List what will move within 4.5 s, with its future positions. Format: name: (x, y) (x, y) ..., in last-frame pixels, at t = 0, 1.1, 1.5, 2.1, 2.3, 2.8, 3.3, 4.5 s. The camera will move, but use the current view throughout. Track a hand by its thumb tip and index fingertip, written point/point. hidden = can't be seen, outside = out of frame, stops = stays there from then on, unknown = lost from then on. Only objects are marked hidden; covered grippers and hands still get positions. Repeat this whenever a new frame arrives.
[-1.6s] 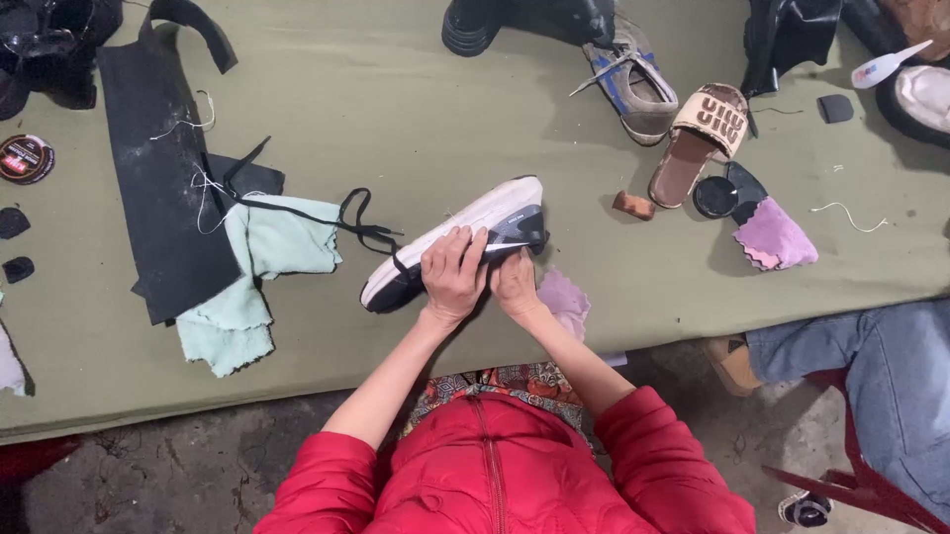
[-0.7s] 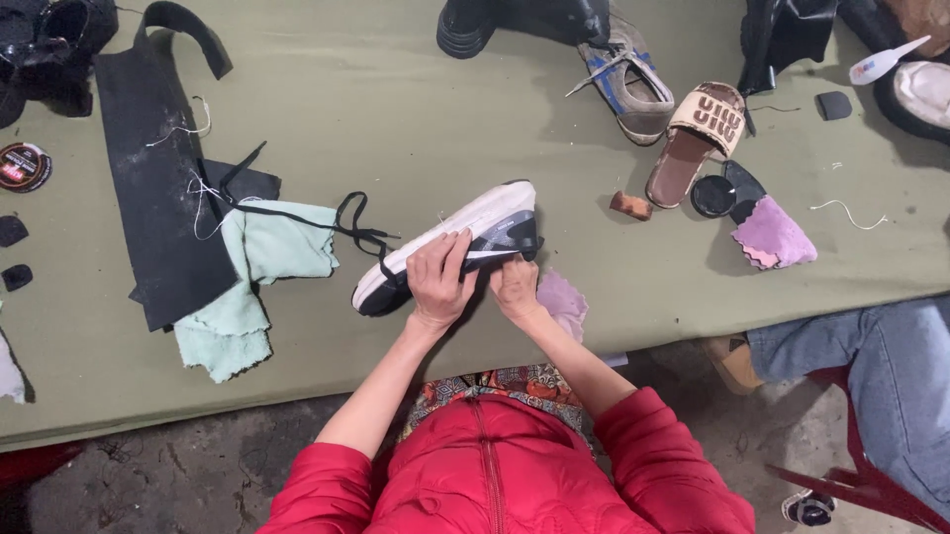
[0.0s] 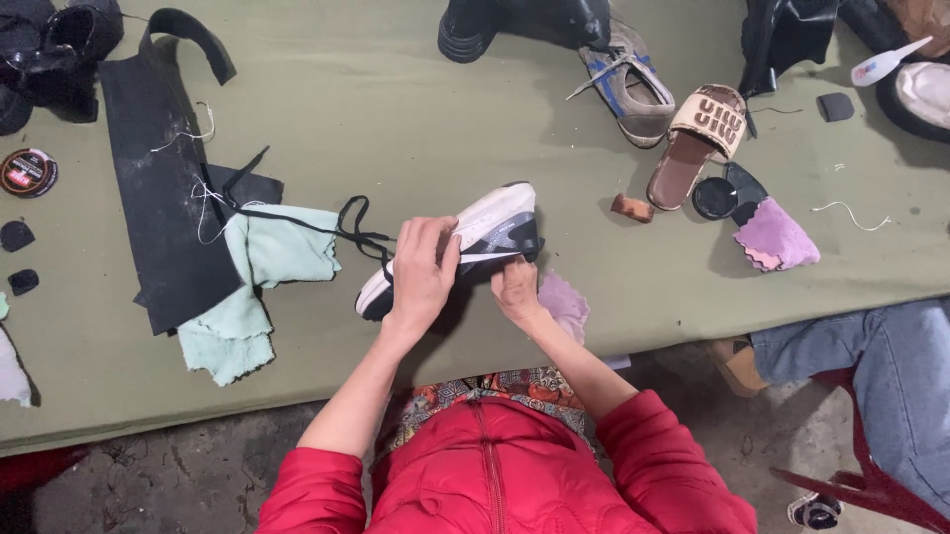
black sneaker with white sole: (448, 251) (447, 243) (434, 215) (422, 201) (423, 199) (423, 205) (448, 233) (446, 232)
wooden-handled awl: hidden (507, 258) (488, 221) (463, 174) (463, 173) (462, 181) (511, 249) (500, 241)
left hand: (457, 238)/(454, 224) (459, 234)/(468, 224) (470, 219)/(462, 179) (445, 174)/(433, 169) (444, 174)/(435, 169) (448, 176)/(438, 170) (483, 223)/(481, 202) (402, 157)/(390, 172)
right hand: (505, 266)/(495, 256) (500, 260)/(498, 252) (490, 235)/(492, 212) (470, 180)/(463, 171) (472, 180)/(462, 173) (469, 196)/(464, 173) (498, 254)/(513, 226) (497, 251)/(506, 224)

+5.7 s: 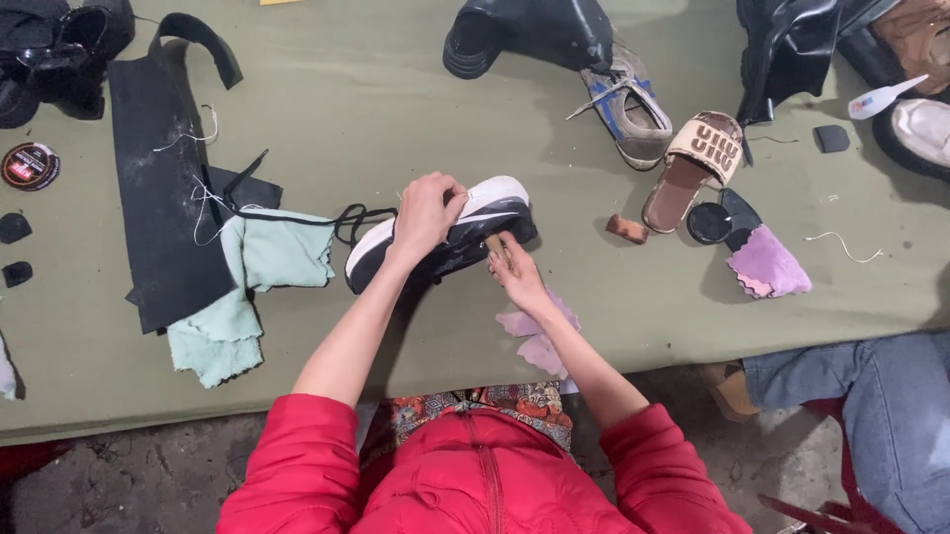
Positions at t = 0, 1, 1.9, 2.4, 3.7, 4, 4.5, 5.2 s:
left hand: (462, 202)/(462, 201) (459, 196)/(456, 198) (463, 201)/(458, 203) (466, 201)/(460, 201) (463, 197)/(458, 201) (461, 200)/(456, 201) (461, 190)/(458, 189) (460, 191)/(464, 170)

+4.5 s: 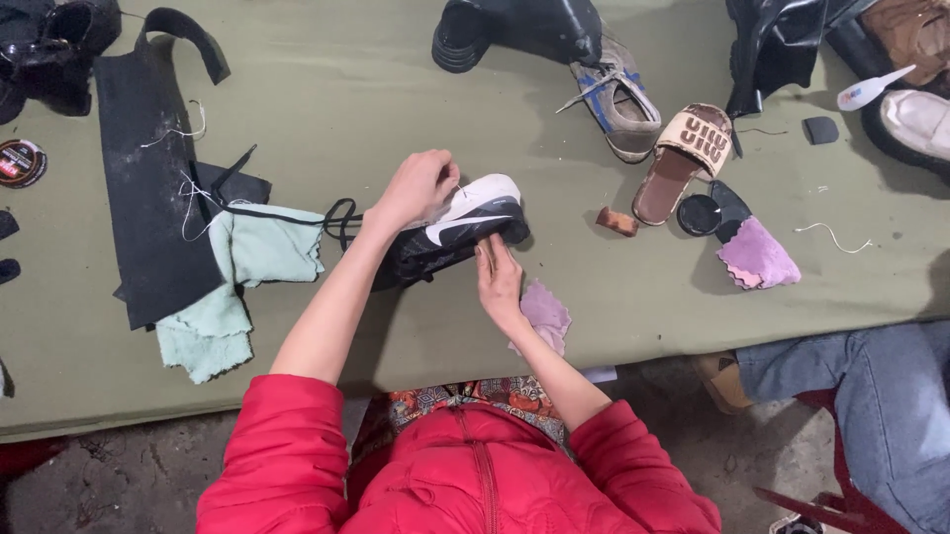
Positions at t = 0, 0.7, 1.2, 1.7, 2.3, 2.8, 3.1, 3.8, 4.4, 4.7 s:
white stitching thread: (457, 185) (458, 179) (482, 172) (477, 174) (453, 189) (460, 188) hidden hidden hidden hidden
left hand: (453, 183)/(450, 182) (452, 184)/(456, 163) (470, 183)/(482, 168) (469, 182)/(478, 166) (447, 195)/(452, 187) (444, 198)/(455, 195) (448, 198)/(454, 201) (457, 224)/(453, 186) stops

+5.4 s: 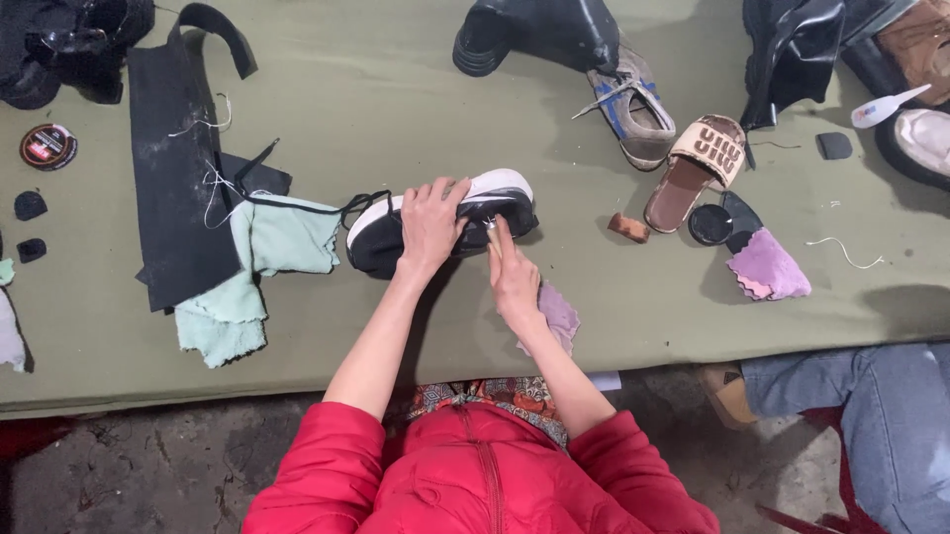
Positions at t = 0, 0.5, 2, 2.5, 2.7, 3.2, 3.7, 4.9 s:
black sneaker with white sole: (441, 223) (439, 223) (436, 215) (440, 211) (432, 208) (434, 203) (430, 210) (443, 241)
wooden-handled awl: (494, 242) (498, 244) (498, 235) (502, 235) (516, 236) (540, 244) (529, 189) (527, 259)
white stitching thread: (488, 223) (487, 222) (473, 215) (468, 215) (476, 203) stops
left hand: (464, 222)/(468, 186) (461, 216)/(457, 179) (463, 197)/(448, 187) (466, 188)/(452, 180) (454, 184)/(434, 180) (455, 186)/(437, 177) (456, 197)/(443, 183) (430, 231)/(436, 224)
right hand: (493, 247)/(496, 216) (498, 253)/(500, 223) (496, 238)/(495, 214) (499, 243)/(505, 215) (512, 243)/(513, 218) (535, 254)/(542, 226) (500, 196)/(522, 165) (516, 262)/(532, 239)

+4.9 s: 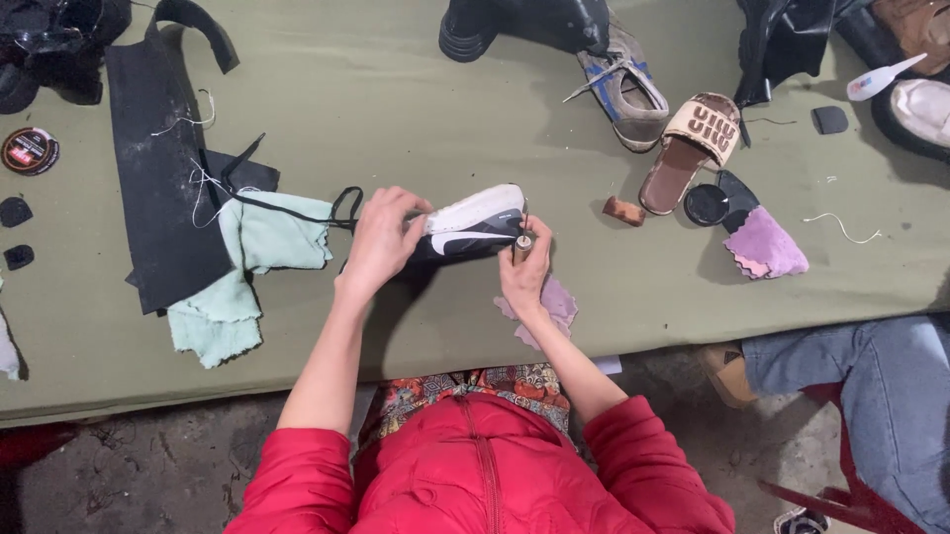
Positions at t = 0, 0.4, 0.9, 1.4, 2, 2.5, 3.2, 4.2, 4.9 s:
black sneaker with white sole: (436, 231) (431, 235) (425, 227) (414, 205) (408, 194) stops
wooden-handled awl: (522, 246) (522, 251) (516, 255) (507, 212) (493, 182) stops
white stitching thread: (464, 188) (464, 188) (464, 188) (464, 188) (455, 170) (449, 134) (436, 142) (458, 188) (463, 193)
left hand: (422, 222)/(429, 214) (444, 233)/(445, 225) (455, 207)/(458, 204) (445, 200)/(434, 175) (450, 183)/(456, 172) (455, 162)/(453, 154) (439, 136)/(437, 130) (454, 185)/(441, 176) (446, 182)/(443, 184)
right hand: (512, 250)/(527, 226) (508, 246)/(523, 229) (499, 242)/(518, 219) (491, 204)/(502, 176) (481, 176)/(489, 152) (482, 178)/(493, 157) stops

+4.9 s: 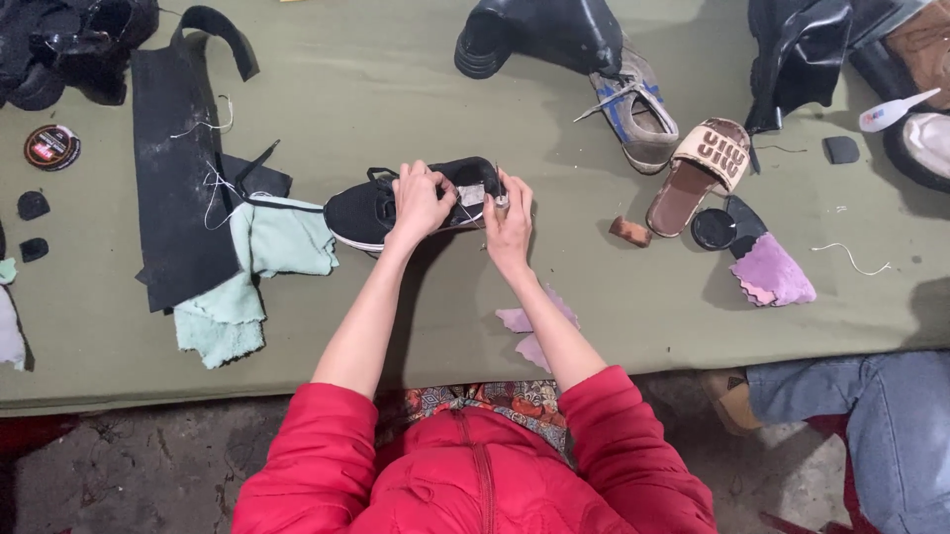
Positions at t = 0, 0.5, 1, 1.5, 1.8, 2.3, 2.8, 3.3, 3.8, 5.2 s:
black sneaker with white sole: (416, 205) (417, 208) (418, 217) (420, 220) (419, 221) (418, 221) (423, 223) (431, 240) stops
wooden-handled awl: (500, 203) (542, 200) (553, 220) stops
white stitching thread: (465, 209) (461, 221) (424, 214) (416, 231) (410, 251) (420, 252) (428, 242) (439, 251) (449, 260) (449, 271)
left hand: (452, 195)/(448, 197) (451, 206)/(446, 207) (455, 219)/(451, 219) (455, 225)/(451, 225) (454, 224)/(451, 225) (451, 227)/(449, 226) (453, 233)/(450, 235) (463, 257)/(459, 257) (462, 263)/(459, 265) (461, 268)/(457, 271)
right hand: (487, 197)/(500, 175) (531, 210)/(547, 182) (469, 212)/(468, 206) (471, 218)/(471, 215) (477, 240)/(471, 236) (480, 232)/(475, 217) (467, 222)/(476, 232) (484, 263)/(485, 263) (478, 260)/(485, 263) (488, 215)/(496, 219)

